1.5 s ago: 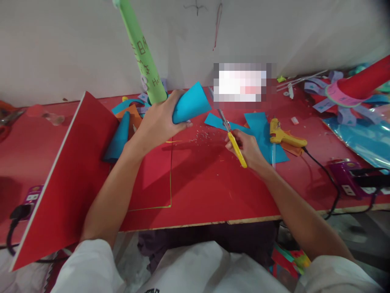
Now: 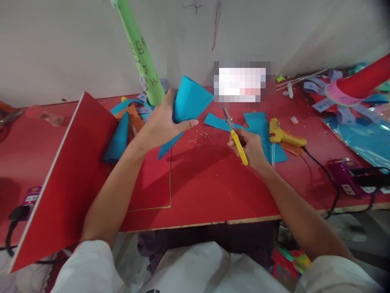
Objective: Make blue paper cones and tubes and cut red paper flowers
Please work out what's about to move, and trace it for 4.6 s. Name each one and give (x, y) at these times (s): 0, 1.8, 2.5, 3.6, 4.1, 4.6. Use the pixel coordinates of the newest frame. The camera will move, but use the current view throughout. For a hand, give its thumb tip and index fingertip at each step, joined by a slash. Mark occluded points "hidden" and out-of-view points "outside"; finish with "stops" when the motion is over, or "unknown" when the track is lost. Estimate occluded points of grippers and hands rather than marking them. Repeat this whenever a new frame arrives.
left hand: (199, 124)/(187, 99) (196, 123)/(188, 89) (190, 118)/(189, 83) (202, 118)/(191, 92) (205, 126)/(188, 89) (195, 121)/(187, 79)

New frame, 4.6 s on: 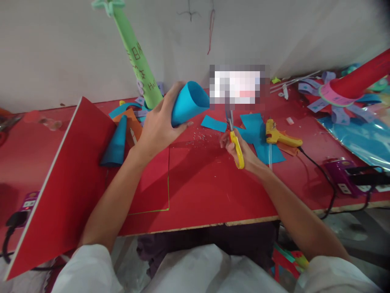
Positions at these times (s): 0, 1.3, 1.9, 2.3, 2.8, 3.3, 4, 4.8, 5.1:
scissors with red and yellow handles: (232, 133) (227, 135) (230, 133) (232, 132) (231, 132) (233, 132) (225, 139) stops
left hand: (192, 125)/(183, 83) (191, 129)/(191, 90) (201, 126)/(190, 92) (200, 123)/(186, 93) (200, 119)/(189, 101) (202, 124)/(183, 90) (193, 119)/(184, 81) (195, 121)/(183, 85) (194, 125)/(185, 85)
right hand: (226, 142)/(224, 143) (217, 145)/(230, 146) unknown

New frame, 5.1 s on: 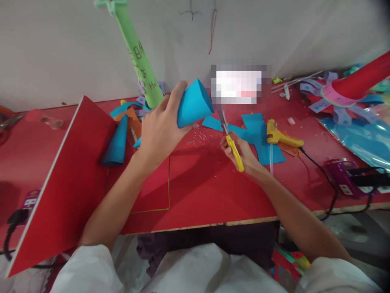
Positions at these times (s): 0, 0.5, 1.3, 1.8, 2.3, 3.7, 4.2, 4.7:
blue paper cone: (189, 107) (189, 112) (190, 108) (189, 110) (188, 122) (205, 128) (206, 128) (202, 125)
scissors with red and yellow handles: (227, 136) (225, 138) (228, 134) (216, 138) (226, 132) stops
left hand: (195, 124)/(186, 84) (194, 130)/(189, 93) (200, 118)/(191, 98) (197, 112)/(193, 96) (205, 143)/(201, 128) (207, 152)/(202, 148) (207, 155)/(202, 150) (204, 153)/(197, 144)
right hand: (219, 147)/(223, 146) (216, 149)/(226, 150) (218, 143)/(225, 143) (222, 138)/(224, 134) (203, 157)/(200, 138) (205, 140)/(206, 136) (205, 144)/(204, 137) (202, 143)/(204, 146)

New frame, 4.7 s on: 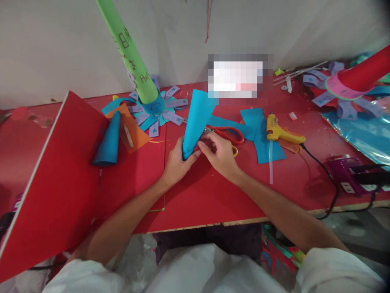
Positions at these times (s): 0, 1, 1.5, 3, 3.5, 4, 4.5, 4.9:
right hand: (197, 142)/(199, 145) (208, 137)/(210, 142) (201, 141)/(206, 147) (205, 142)/(201, 145) (207, 144)/(199, 142) (207, 143)/(200, 142) (207, 142)/(201, 143) (214, 133)/(212, 135)

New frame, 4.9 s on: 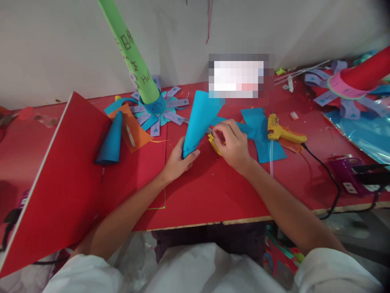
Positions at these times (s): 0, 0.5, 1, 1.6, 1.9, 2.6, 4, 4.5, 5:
blue paper cone: (199, 120) (197, 118) (201, 117) (201, 116) (202, 116) (200, 114) (204, 112) (209, 111) (214, 113)
left hand: (202, 150)/(195, 144) (197, 147)/(194, 136) (197, 146)/(196, 141) (197, 146)/(196, 140) (196, 146)/(195, 140) (192, 143)/(194, 140) (199, 151)/(196, 129) (196, 147)/(195, 127) (198, 151)/(201, 133)
right hand: (215, 132)/(212, 134) (210, 138)/(207, 143) (205, 141)/(201, 140) (202, 145)/(191, 139) (202, 145)/(192, 142) (200, 147)/(190, 138) (200, 146)/(192, 144) (201, 141)/(200, 143) (208, 132)/(211, 125)

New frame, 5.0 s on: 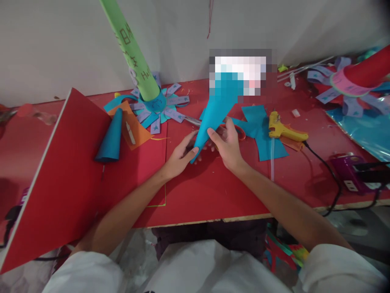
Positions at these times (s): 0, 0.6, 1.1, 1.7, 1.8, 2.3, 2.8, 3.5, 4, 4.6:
blue paper cone: (215, 110) (185, 102) (187, 102) (188, 102) (188, 102) (198, 105) (201, 101) (198, 101) (198, 101) (201, 102)
left hand: (199, 149)/(201, 131) (198, 150)/(196, 131) (199, 150)/(197, 134) (199, 150)/(197, 135) (200, 150)/(198, 135) (193, 142)/(193, 142) (192, 142)/(190, 143) (193, 142)/(189, 144) (193, 143)/(190, 144) (192, 140)/(192, 146)
right hand: (209, 129)/(211, 122) (202, 136)/(203, 136) (201, 138)/(203, 141) (203, 138)/(203, 142) (202, 138)/(203, 141) (197, 142)/(201, 145) (195, 143)/(198, 144) (195, 142)/(198, 145) (194, 143)/(198, 145) (204, 135)/(208, 137)

